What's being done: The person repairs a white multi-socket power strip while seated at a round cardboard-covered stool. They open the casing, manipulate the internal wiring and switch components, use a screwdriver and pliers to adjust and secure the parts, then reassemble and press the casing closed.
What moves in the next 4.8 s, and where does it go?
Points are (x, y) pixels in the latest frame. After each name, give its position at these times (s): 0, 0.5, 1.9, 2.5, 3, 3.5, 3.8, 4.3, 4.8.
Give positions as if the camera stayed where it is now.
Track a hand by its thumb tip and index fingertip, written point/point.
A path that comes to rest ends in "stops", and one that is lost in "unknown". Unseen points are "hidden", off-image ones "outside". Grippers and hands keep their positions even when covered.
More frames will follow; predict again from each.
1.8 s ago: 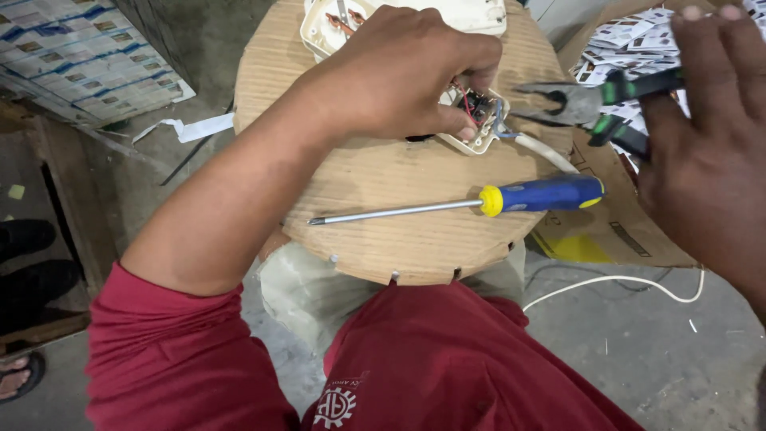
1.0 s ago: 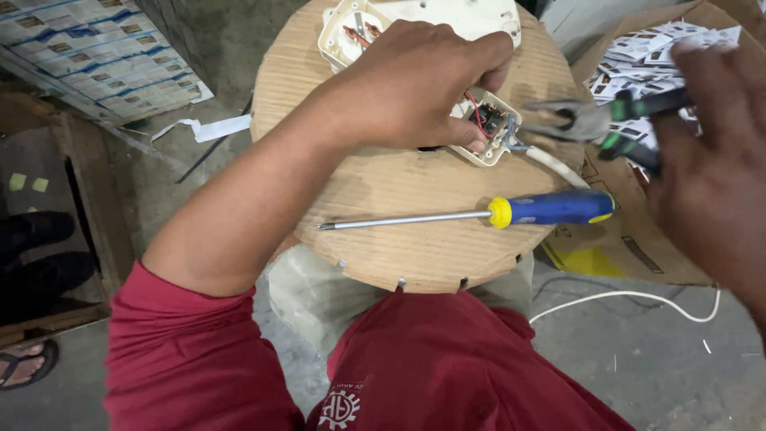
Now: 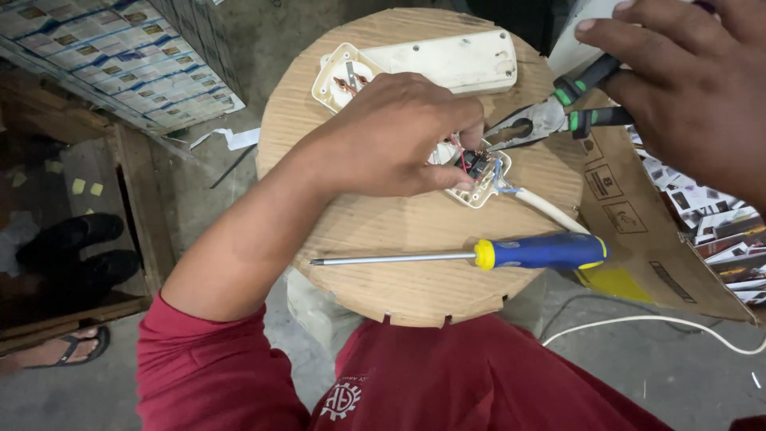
white power strip body with cord: (443, 151) (443, 157) (462, 112) (473, 94) (470, 69) (548, 66) (644, 93) (661, 103) (709, 118)
pliers with black and green handles: (565, 109) (565, 100) (591, 110) (585, 134) (603, 138) (642, 169) (663, 198) (655, 190) (652, 183)
left hand: (460, 184)/(462, 142) (460, 189)/(458, 146) (499, 173)/(415, 88) (521, 192)/(442, 64) (472, 95)/(403, 52) (530, 80)/(517, 15) (599, 112)/(641, 43) (598, 134)/(629, 74) (635, 230)/(630, 106)
right hand: (627, 106)/(610, 85) (642, 71)/(594, 64) (667, 125)/(649, 112) (633, 181)/(629, 152) (618, 195)/(628, 178) (619, 204)/(624, 189) (622, 228)/(633, 222) (586, 230)/(614, 225) (583, 227)/(621, 218)

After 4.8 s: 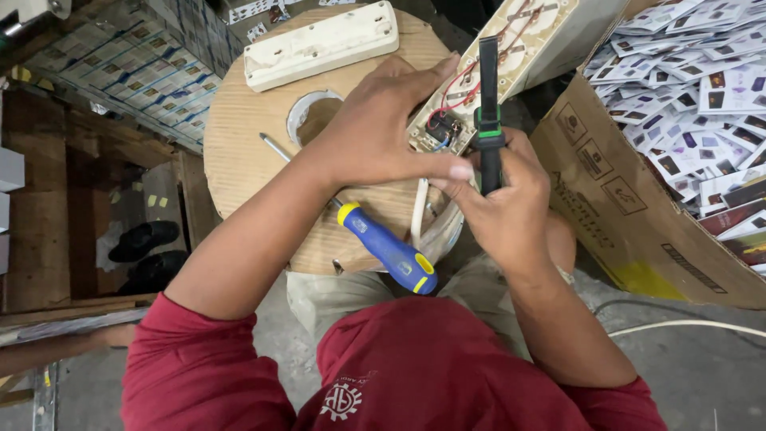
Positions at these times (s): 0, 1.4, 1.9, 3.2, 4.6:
white power strip body with cord: (503, 54) (492, 66) (484, 68) (496, 67) (485, 68)
pliers with black and green handles: (488, 126) (539, 127) (545, 114) (536, 151) (547, 141)
right hand: (433, 175)/(470, 164) (590, 162)/(571, 126) (597, 107)/(597, 103) (559, 194)/(561, 161) (581, 149)/(590, 145)

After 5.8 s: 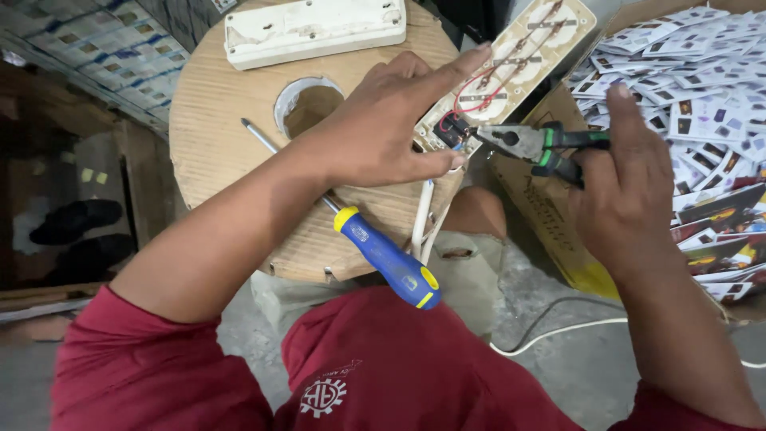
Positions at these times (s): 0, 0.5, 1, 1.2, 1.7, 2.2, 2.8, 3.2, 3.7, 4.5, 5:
white power strip body with cord: (510, 72) (520, 73) (516, 72) (515, 73) (506, 77) (511, 72) (502, 74) (494, 69) (503, 66) (494, 66) (493, 68)
pliers with black and green handles: (543, 147) (529, 150) (541, 144) (539, 144) (541, 140) (583, 121) (549, 99) (557, 81) (567, 72) (557, 77) (570, 84)
left hand: (453, 163)/(479, 48) (451, 160)/(492, 71) (452, 162)/(488, 71) (451, 163)/(486, 69) (444, 160)/(475, 72) (447, 163)/(476, 77) (453, 156)/(486, 67) stops
right hand: (592, 149)/(597, 159) (566, 179)/(562, 163) (579, 158)/(579, 139) (569, 149)/(585, 143) (591, 143)/(604, 150) (599, 161)/(609, 142) (632, 81)/(595, 66) (633, 52)/(620, 42) (642, 32)/(630, 29) (629, 52)/(597, 45) (628, 77)/(610, 65)

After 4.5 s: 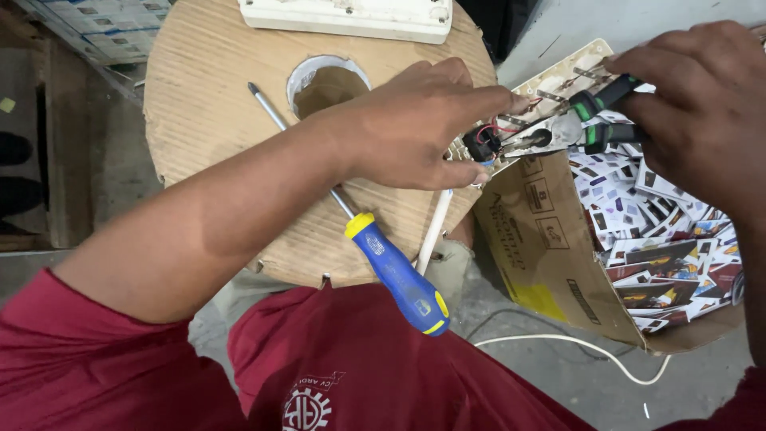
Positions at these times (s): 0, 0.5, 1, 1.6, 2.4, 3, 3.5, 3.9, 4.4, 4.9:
white power strip body with cord: (536, 104) (535, 106) (535, 105) (541, 107) (540, 114) (548, 125) (538, 105) (509, 87) (476, 100) (455, 128)
pliers with black and green handles: (580, 125) (583, 131) (611, 118) (576, 130) (579, 140) (641, 135) (596, 115) (536, 90) (514, 75) (572, 214)
left hand: (471, 177)/(526, 101) (473, 176)/(524, 99) (473, 173)/(524, 95) (475, 176)/(529, 97) (469, 185)/(530, 112) (473, 188)/(523, 108) (469, 195)/(518, 102) (476, 148)/(492, 103) (445, 182)/(521, 119) (408, 173)/(504, 129)
right hand: (649, 119)/(626, 106) (635, 138)/(626, 125) (663, 146)/(636, 117) (643, 141)/(630, 126) (625, 149)/(605, 102) (632, 168)/(643, 114) (540, 131)/(558, 126) (511, 126)/(529, 114) (500, 121)/(515, 99) (514, 240)/(538, 206)

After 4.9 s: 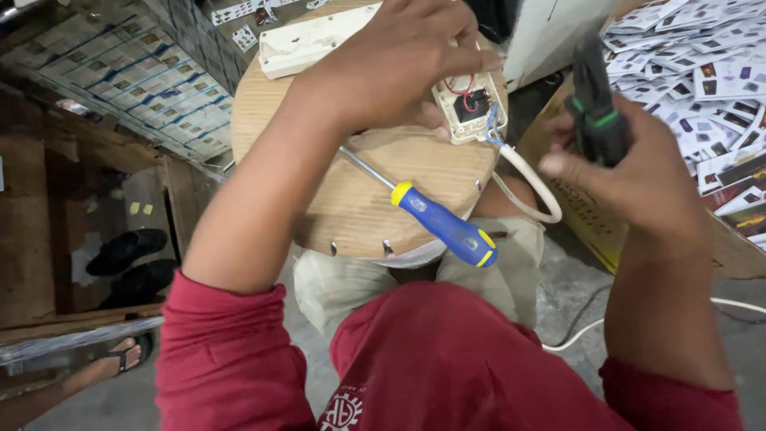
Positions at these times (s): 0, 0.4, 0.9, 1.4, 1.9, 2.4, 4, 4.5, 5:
white power strip body with cord: (457, 74) (453, 79) (443, 73) (386, 113) (341, 146) (328, 150) hidden (216, 179) (228, 169)
pliers with black and green handles: (596, 114) (582, 150) (638, 92) (573, 79) (481, 96) (441, 25) hidden (275, 81) (275, 81)
left hand: (432, 129)/(498, 58) (437, 136)/(492, 84) (440, 119)/(472, 55) (407, 160)/(406, 84) (364, 181)/(345, 114) (348, 184)/(332, 124) unknown
right hand: (547, 156)/(563, 121) (543, 178)/(561, 140) (586, 131)/(598, 109) (554, 126)/(555, 97) (513, 128)/(508, 101) (493, 61)/(507, 30) unknown

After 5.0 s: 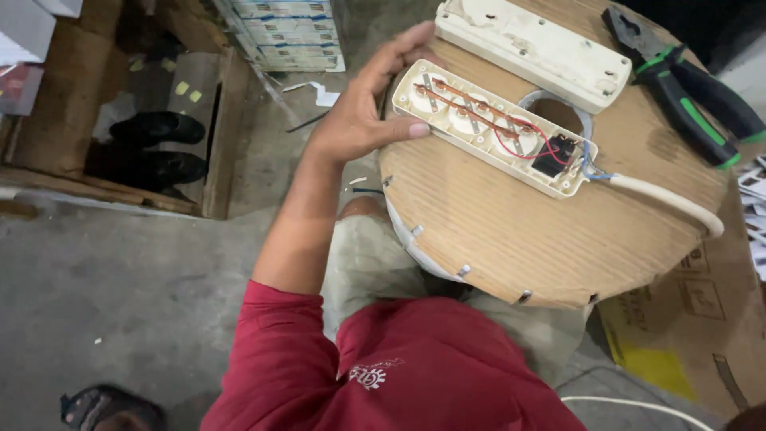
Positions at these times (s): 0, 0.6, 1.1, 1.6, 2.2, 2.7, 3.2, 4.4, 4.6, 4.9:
white power strip body with cord: (492, 127) (483, 132) (483, 129) (471, 133) (474, 141) (472, 146) (477, 145) (474, 148) (469, 149) (463, 148)
white power strip back cover: (534, 53) (537, 46) (523, 57) (485, 76) (526, 92) (532, 94) (541, 91) (503, 102) (477, 101) (456, 100)
left hand: (427, 135)/(422, 33) (420, 135)/(405, 46) (418, 130)/(396, 37) (417, 125)/(398, 31) (418, 126)/(397, 34) (420, 129)/(396, 37) (425, 130)/(399, 32) (411, 122)/(415, 50) (412, 113)/(417, 49) (414, 120)/(423, 55)
right hand: (648, 132)/(666, 76) (530, 91)/(549, 24) (541, 109)/(606, 91) (483, 122)/(510, 49) (499, 154)/(527, 76) (501, 159)/(518, 84) (505, 160)/(524, 84) (518, 162)/(545, 96) (511, 160)/(535, 95) (509, 163)/(524, 97)

